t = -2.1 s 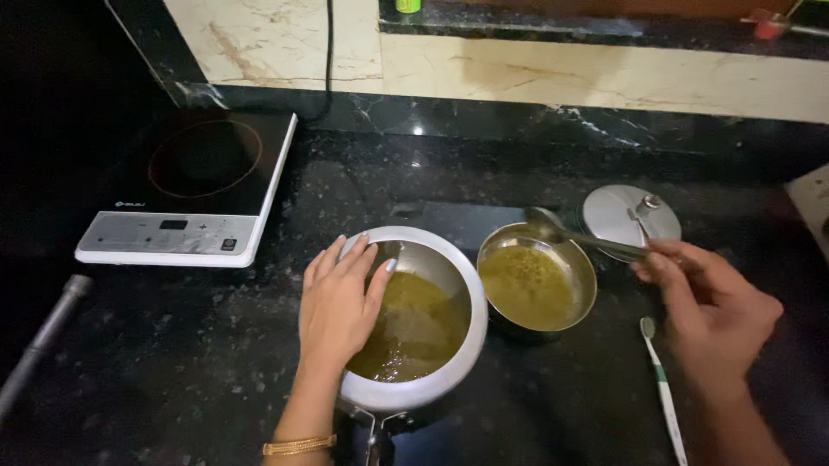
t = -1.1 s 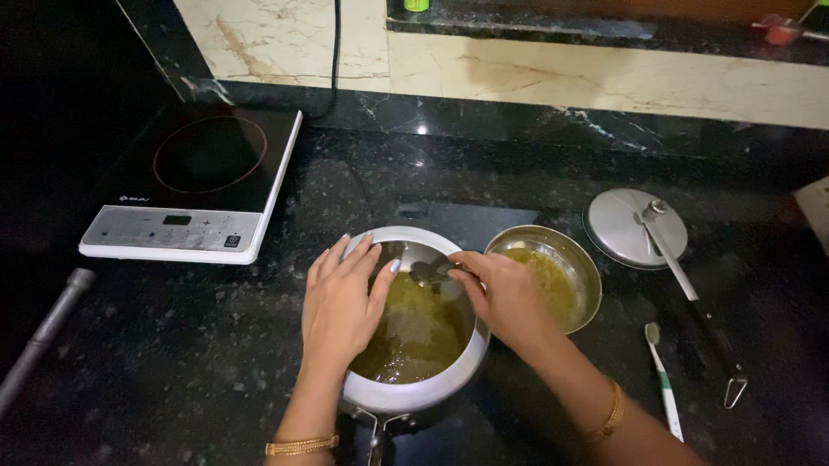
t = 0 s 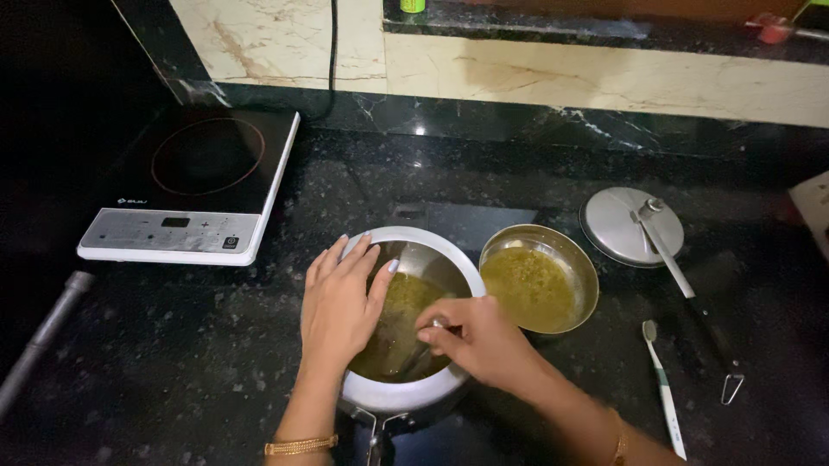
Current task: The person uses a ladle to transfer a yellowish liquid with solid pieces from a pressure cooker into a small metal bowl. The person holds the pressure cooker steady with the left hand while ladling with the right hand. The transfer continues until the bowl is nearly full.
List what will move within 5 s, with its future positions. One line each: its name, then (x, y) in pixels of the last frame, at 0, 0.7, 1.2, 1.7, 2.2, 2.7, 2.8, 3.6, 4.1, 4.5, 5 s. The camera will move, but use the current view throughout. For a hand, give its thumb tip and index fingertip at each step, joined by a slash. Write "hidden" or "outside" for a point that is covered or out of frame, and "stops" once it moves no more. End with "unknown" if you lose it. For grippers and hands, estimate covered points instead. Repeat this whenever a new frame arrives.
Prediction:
steel ladle: (418, 353) (456, 308) (456, 305) (469, 292) (576, 262) (581, 281) (580, 282) (568, 273) (527, 258) (451, 302) (436, 288)
right hand: (424, 335)/(420, 328) (518, 280)/(508, 273) (524, 283)/(514, 278) (539, 276)/(529, 271) (647, 276)/(635, 272) (643, 299)/(634, 296) (641, 300)/(633, 297) (622, 299)/(619, 284) (610, 269)/(608, 254) (474, 298)/(471, 280) (440, 300)/(447, 293)

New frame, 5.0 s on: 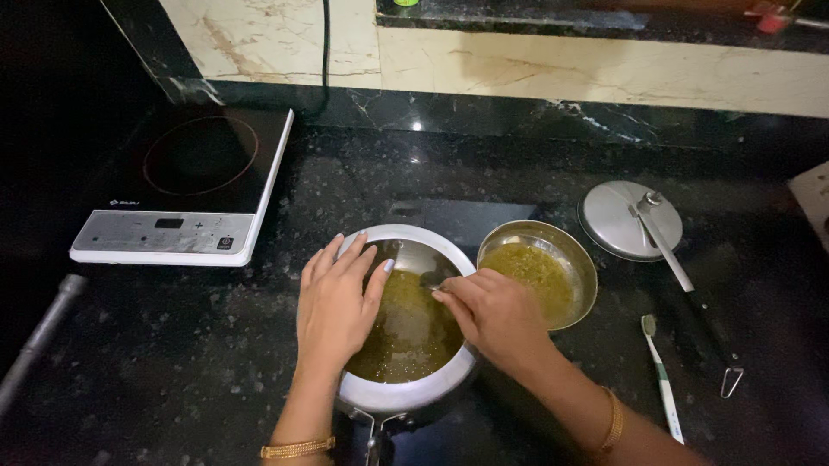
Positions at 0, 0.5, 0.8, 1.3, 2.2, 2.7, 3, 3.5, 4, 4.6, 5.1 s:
steel ladle: (434, 286) (415, 346) (424, 341) (493, 286) (575, 284) (581, 274) (585, 262) (568, 263) (491, 282) (417, 266) (407, 342)
right hand: (438, 297)/(445, 290) (418, 335)/(417, 325) (446, 312)/(441, 304) (570, 271)/(560, 263) (637, 304)/(629, 299) (644, 297)/(635, 290) (648, 285)/(645, 274) (634, 287)/(628, 273) (570, 293)/(565, 277) (440, 288)/(425, 272) (416, 330)/(409, 324)

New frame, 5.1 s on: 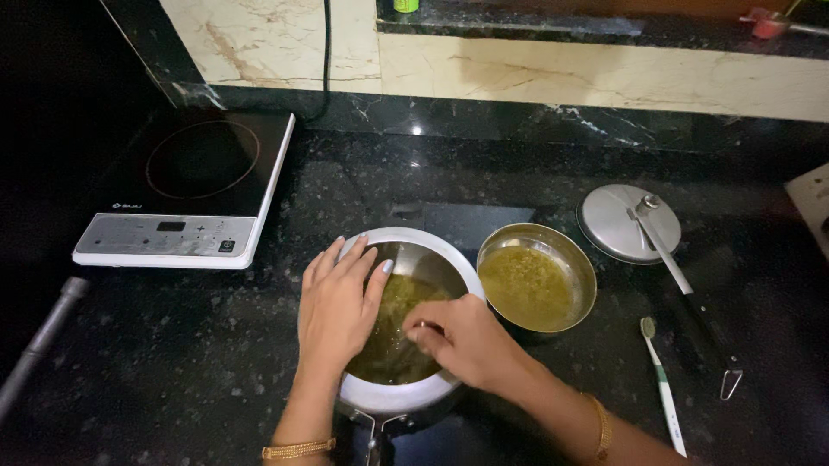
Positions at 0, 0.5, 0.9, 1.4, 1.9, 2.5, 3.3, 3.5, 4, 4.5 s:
steel ladle: (407, 344) (415, 332) (495, 267) (585, 270) (590, 283) (594, 278) (557, 251) (493, 290) (405, 274) (401, 333)
right hand: (416, 332)/(409, 327) (468, 300)/(459, 291) (578, 262)/(566, 253) (655, 291)/(644, 285) (646, 312)/(639, 304) (621, 334)/(625, 311) (622, 297)/(603, 287) (571, 292)/(554, 287) (417, 287)/(418, 279) (401, 318)/(424, 319)

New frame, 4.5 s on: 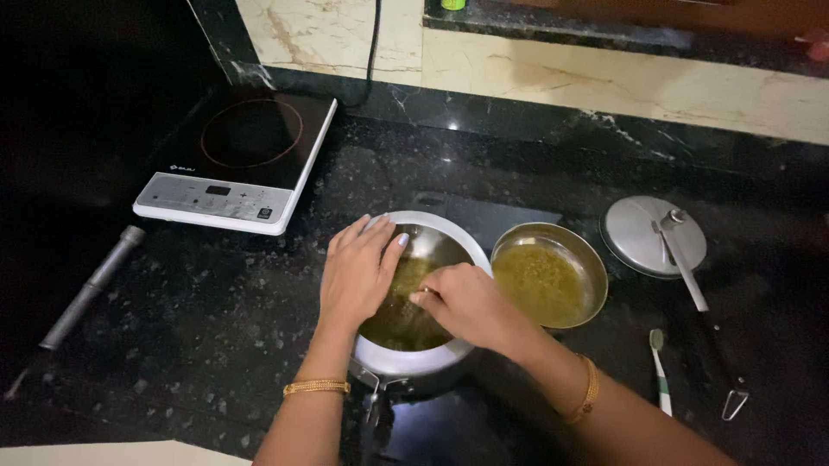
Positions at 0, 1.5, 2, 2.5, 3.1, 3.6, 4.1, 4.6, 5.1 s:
steel ladle: (412, 311) (595, 271) (622, 284) (589, 282) (455, 263) (415, 273) (432, 320) (468, 266) (479, 264)
right hand: (414, 296)/(435, 301) (669, 289)/(657, 296) (688, 296)/(672, 305) (627, 301)/(627, 298) (493, 256)/(491, 258) (411, 277)/(414, 274) (439, 286)/(451, 307) (534, 244)/(525, 258) (549, 251)/(538, 259)

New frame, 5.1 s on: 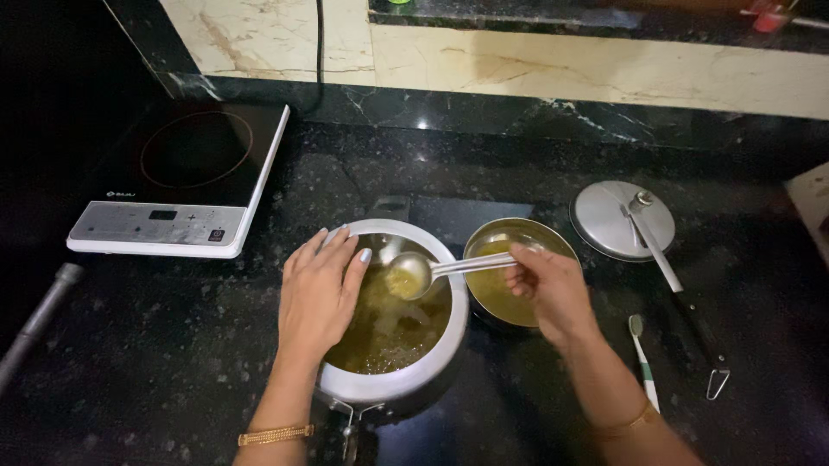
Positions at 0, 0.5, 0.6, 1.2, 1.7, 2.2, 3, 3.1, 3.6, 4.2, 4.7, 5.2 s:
steel ladle: (452, 268) (571, 240) (583, 244) (570, 266) (529, 252) (392, 267) (383, 341) (383, 343) (420, 295) (501, 252) (570, 248) (561, 252)
right hand: (521, 248)/(511, 257) (647, 249)/(635, 253) (660, 250)/(646, 255) (611, 282)/(611, 276) (600, 267)/(585, 267) (401, 288)/(403, 277) (383, 325)/(404, 337) (386, 323)/(405, 339) (483, 255)/(479, 274) (583, 241)/(571, 249) (645, 249)/(632, 255) (602, 260)/(597, 259)

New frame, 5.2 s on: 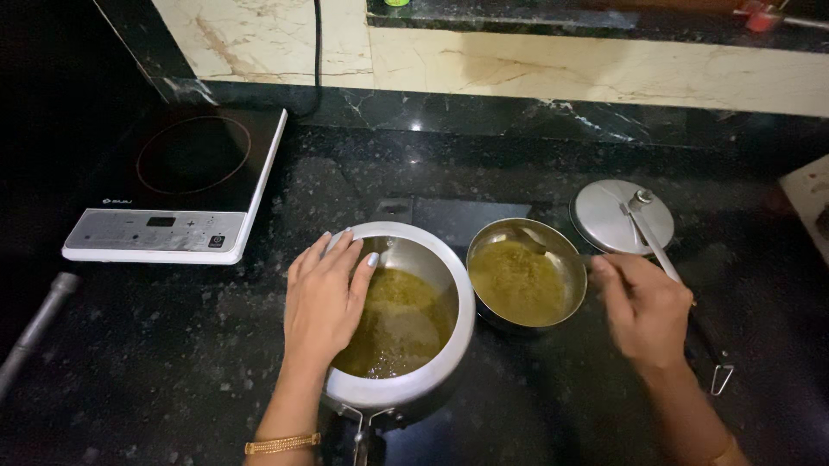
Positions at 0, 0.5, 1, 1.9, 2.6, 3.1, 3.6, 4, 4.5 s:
steel ladle: (563, 252) (550, 245) (398, 271) (404, 340) (452, 273) (568, 233) (566, 243) (554, 239) (408, 262)
right hand: (604, 260)/(599, 259) (587, 253)/(589, 254) (408, 278)/(420, 277) (399, 311)/(421, 324) (517, 233)/(510, 247) (649, 223)/(636, 234) (614, 237)/(609, 239) (583, 236)/(585, 235) (422, 267)/(427, 264)

